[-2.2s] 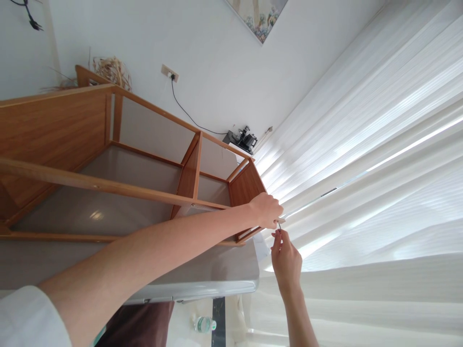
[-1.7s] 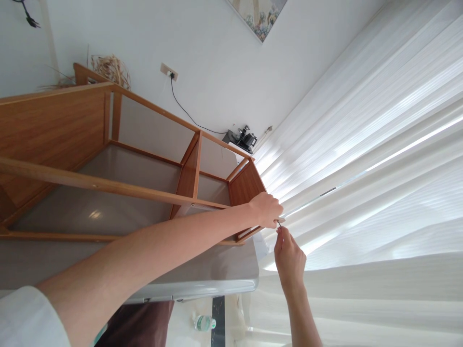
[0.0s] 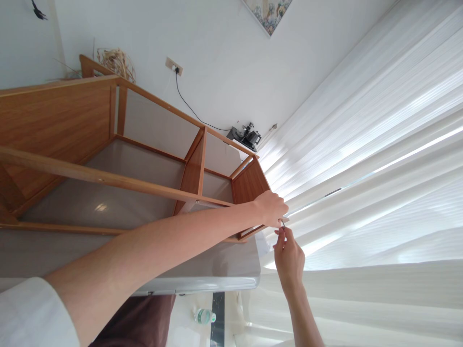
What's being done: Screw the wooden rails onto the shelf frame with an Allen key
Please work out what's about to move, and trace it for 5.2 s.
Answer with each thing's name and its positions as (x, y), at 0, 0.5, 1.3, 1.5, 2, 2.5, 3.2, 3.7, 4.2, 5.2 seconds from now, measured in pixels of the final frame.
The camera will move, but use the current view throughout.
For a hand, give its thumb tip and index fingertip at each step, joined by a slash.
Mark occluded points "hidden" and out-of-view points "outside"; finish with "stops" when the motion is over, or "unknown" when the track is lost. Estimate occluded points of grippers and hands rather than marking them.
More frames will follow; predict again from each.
right hand: (281, 232)/(278, 232) (285, 234)/(283, 230) (291, 236)/(286, 228) (293, 239)/(286, 227) (286, 233)/(284, 227) (278, 230)/(275, 232) (281, 232)/(279, 232) (283, 233)/(281, 232) (293, 238)/(286, 226) (280, 230)/(276, 231)

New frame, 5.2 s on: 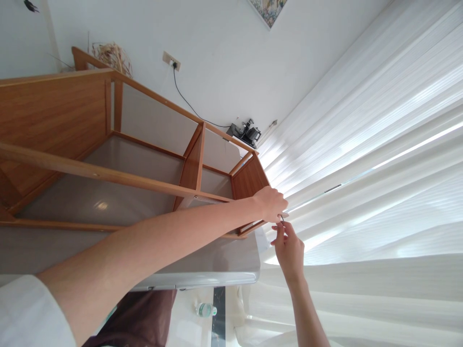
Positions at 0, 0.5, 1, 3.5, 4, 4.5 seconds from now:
small metal Allen key: (281, 218) (283, 221) (251, 237) hidden hidden hidden
wooden shelf frame: (189, 169) (189, 171) hidden (194, 178) (194, 178) hidden
right hand: (280, 226)/(276, 228) (280, 230)/(276, 231) (247, 239)/(242, 239) unknown

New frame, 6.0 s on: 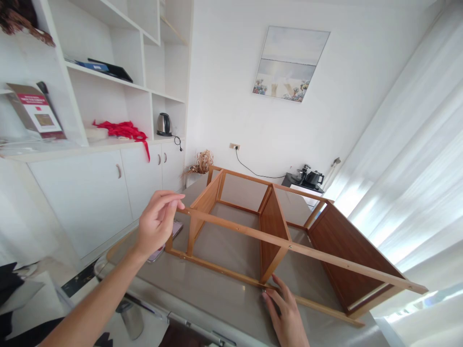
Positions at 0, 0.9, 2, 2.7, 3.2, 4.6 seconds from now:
small metal Allen key: hidden (262, 269) (320, 287) (339, 290) (351, 292) (353, 296)
wooden shelf frame: (273, 231) (275, 222) stops
small metal screw: (182, 202) (210, 194) (306, 275) hidden hidden (347, 298)
left hand: (177, 204)/(185, 199) (207, 194)/(214, 191) (309, 276)/(312, 279) (334, 286)/(335, 289) (339, 304)/(341, 309) (346, 301)/(354, 305)
right hand: (267, 296)/(264, 293) (265, 272)/(260, 273) (320, 291)/(313, 285) (370, 302)/(360, 300) (360, 283)/(354, 289) (358, 298)/(354, 294)

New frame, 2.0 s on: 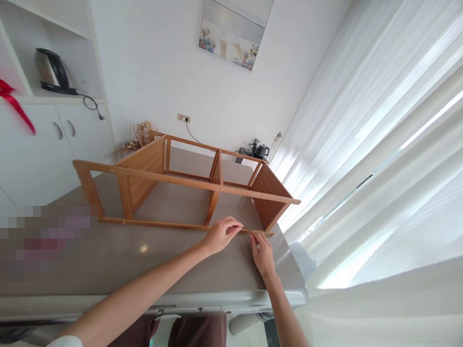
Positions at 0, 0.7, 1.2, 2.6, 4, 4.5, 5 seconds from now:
small metal Allen key: (252, 234) (266, 233) (274, 232) (275, 234) (279, 236) stops
small metal screw: (239, 228) hidden hidden (270, 236) stops
left hand: (241, 228)/(244, 230) (262, 231)/(264, 233) (265, 242)/(266, 245) (269, 239)/(274, 239) (271, 230)/(269, 229) (273, 231)/(272, 234) (272, 232)/(271, 237)
right hand: (251, 237)/(247, 235) (283, 234)/(279, 235) (280, 224)/(277, 229) (277, 234)/(275, 232) (275, 237)/(274, 240) stops

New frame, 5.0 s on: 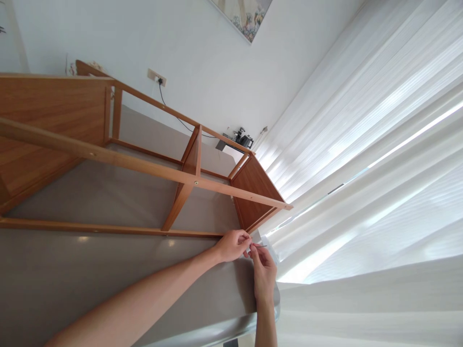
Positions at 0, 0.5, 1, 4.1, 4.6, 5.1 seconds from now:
small metal Allen key: (259, 246) (255, 245) (256, 247) hidden hidden (247, 241)
wooden shelf frame: (189, 176) (189, 176) (189, 176) (192, 161) (192, 164) (190, 175)
small metal screw: (250, 242) (249, 241) (249, 245) hidden hidden (240, 232)
left hand: (254, 240)/(251, 245) (253, 240)/(252, 245) (247, 245)/(253, 247) (240, 237)/(249, 231) (240, 237)/(244, 234) (240, 236)/(240, 230)

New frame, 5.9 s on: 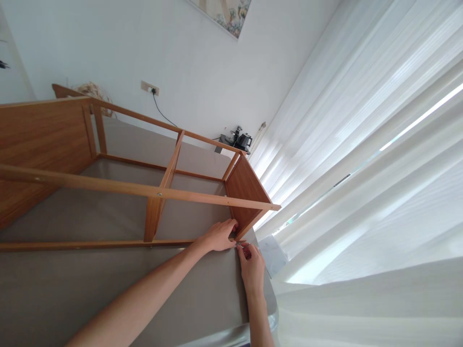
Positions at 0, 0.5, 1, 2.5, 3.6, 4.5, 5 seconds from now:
wooden shelf frame: (163, 188) (171, 183) (173, 181) (174, 180) (172, 181) (175, 181) (177, 182)
right hand: (241, 244)/(240, 248) (240, 244)/(240, 252) (244, 245)/(244, 244) (249, 244)/(248, 244) (251, 244)/(250, 244) (242, 248)/(241, 250) (242, 248)/(242, 249)

